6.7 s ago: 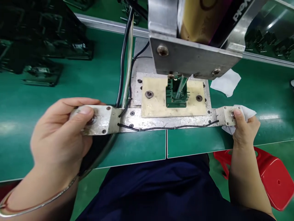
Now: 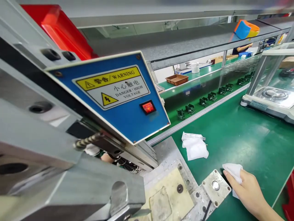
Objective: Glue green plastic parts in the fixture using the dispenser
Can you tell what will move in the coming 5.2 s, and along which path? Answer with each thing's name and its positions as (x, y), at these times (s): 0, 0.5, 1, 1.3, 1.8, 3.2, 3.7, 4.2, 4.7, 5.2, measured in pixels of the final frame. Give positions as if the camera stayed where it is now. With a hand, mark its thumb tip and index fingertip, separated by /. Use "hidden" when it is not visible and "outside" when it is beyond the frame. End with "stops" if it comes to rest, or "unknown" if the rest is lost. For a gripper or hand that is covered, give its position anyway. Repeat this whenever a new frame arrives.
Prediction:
white wiping cloth: (233, 174) (232, 173) (235, 171) (238, 173) (239, 171) hidden hidden (213, 141) (236, 162) (243, 163)
green plastic part: hidden hidden outside outside (161, 204) (162, 207) stops
right hand: (225, 171)/(223, 172) (225, 171)/(224, 174) (227, 172)/(225, 169) (228, 173)/(228, 167) (229, 172)/(228, 165) unknown

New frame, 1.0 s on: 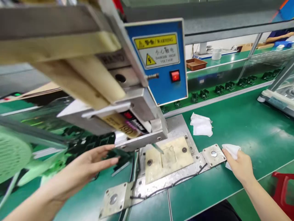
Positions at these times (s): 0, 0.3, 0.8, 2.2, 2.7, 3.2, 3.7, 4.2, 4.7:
white wiping cloth: (231, 152) (233, 153) (234, 152) hidden hidden (218, 123) (234, 144) (240, 144) (235, 145)
green plastic part: (120, 158) (165, 174) (168, 154) (168, 157) stops
left hand: (128, 162)/(127, 155) (167, 177)/(165, 163) (168, 170)/(161, 143) unknown

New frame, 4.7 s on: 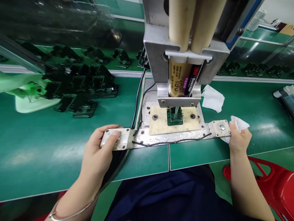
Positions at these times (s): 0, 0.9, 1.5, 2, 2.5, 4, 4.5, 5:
white wiping cloth: (238, 126) (234, 126) (233, 125) (209, 195) (206, 186) (233, 132) stops
green plastic part: (175, 116) (175, 116) (171, 130) (179, 184) (179, 185) hidden hidden hidden
left hand: (119, 131)/(118, 129) (153, 127)/(140, 106) (179, 122)/(168, 121) (176, 206)/(178, 165) (178, 213)/(177, 173) unknown
right hand: (231, 122)/(232, 119) (224, 123)/(226, 122) (224, 122)/(226, 121) (194, 194)/(197, 191) (188, 192)/(196, 192) (227, 127)/(224, 128) stops

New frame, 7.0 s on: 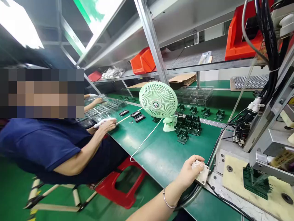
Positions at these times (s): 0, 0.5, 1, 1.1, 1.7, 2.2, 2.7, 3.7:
green plastic part: (256, 181) (256, 181) (256, 181) (256, 181) (256, 181) (256, 181) (256, 181) (255, 173)
left hand: (204, 164)/(203, 161) (204, 163)/(203, 161) (206, 162)/(202, 159) (206, 162)/(201, 158) (207, 161)/(201, 157) (208, 162)/(201, 157) (205, 162)/(201, 157) (263, 184)/(252, 162)

